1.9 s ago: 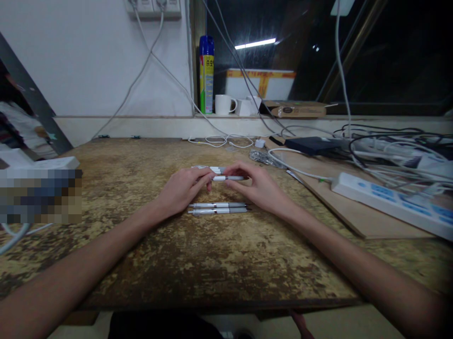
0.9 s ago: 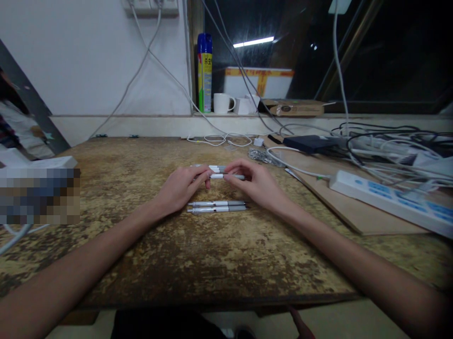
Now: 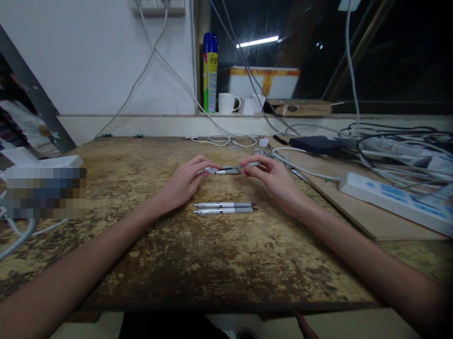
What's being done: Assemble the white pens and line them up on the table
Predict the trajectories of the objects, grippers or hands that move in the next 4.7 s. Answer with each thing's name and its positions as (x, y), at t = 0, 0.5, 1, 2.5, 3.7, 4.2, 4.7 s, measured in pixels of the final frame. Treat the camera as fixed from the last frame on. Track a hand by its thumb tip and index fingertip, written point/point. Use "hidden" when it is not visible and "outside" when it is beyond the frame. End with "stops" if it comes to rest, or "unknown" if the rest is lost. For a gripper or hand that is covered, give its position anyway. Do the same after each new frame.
white pen barrel: (207, 170) (206, 169) (209, 176) (193, 169) (204, 169) stops
grey pen grip section: (251, 164) (253, 163) hidden (257, 159) (263, 165) (249, 167) (244, 168)
thin black ink refill: (224, 169) (224, 167) (229, 174) (238, 158) (244, 162) (229, 170) (229, 170)
left hand: (208, 172)/(224, 170) (209, 170)/(223, 168) (216, 178)/(230, 174) (206, 170)/(208, 167) (211, 171)/(214, 166) (214, 175)/(216, 167) (215, 174)/(216, 168)
right hand: (245, 167)/(241, 165) (249, 161)/(246, 163) (238, 169)/(238, 182) (254, 154)/(250, 166) (260, 148)/(256, 170) (239, 171)/(235, 172) (242, 165)/(237, 174)

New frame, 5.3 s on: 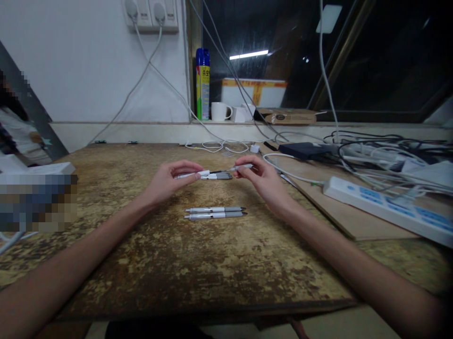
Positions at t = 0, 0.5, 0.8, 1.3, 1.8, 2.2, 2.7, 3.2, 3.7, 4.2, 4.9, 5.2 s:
white pen barrel: (194, 174) (199, 178) (200, 178) (203, 181) (203, 180) (204, 181) (204, 182) (204, 183) (199, 174) (231, 164) (247, 154) (248, 154)
grey pen grip section: (243, 167) (232, 173) (231, 175) (226, 181) (227, 181) (226, 181) (228, 182) (227, 184) (193, 200) (222, 182) (230, 175) (231, 174)
left hand: (204, 176)/(203, 172) (208, 181)/(210, 176) (208, 182)/(211, 176) (210, 184)/(213, 178) (211, 185)/(213, 178) (211, 185)/(213, 178) (212, 186)/(213, 179) (212, 186)/(212, 180) (208, 170)/(211, 178) (190, 159)/(202, 166) (196, 171)/(204, 179) (197, 172)/(204, 180)
right hand: (237, 167)/(237, 164) (225, 177)/(225, 173) (224, 178)/(223, 176) (227, 175)/(221, 178) (226, 178)/(221, 177) (225, 177)/(220, 177) (224, 179)/(220, 177) (224, 180)/(218, 180) (212, 163)/(208, 160) (244, 122)/(231, 137) (265, 122)/(251, 133) (264, 123)/(253, 132)

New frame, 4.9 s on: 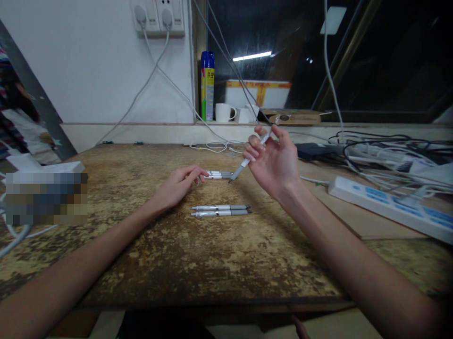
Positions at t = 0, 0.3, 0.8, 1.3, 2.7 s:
white pen barrel: (253, 153) (254, 152) (254, 153) (251, 148) (216, 186)
grey pen grip section: (236, 173) (237, 172) (237, 172) (241, 174) (237, 189)
left hand: (202, 170)/(210, 177) (203, 171)/(210, 178) (203, 172)/(211, 179) (205, 171)/(213, 175) (206, 186)/(206, 186)
right hand: (271, 121)/(257, 132) (270, 123)/(259, 131) (271, 120)/(263, 129) (259, 120)/(251, 131) (235, 188)/(236, 193)

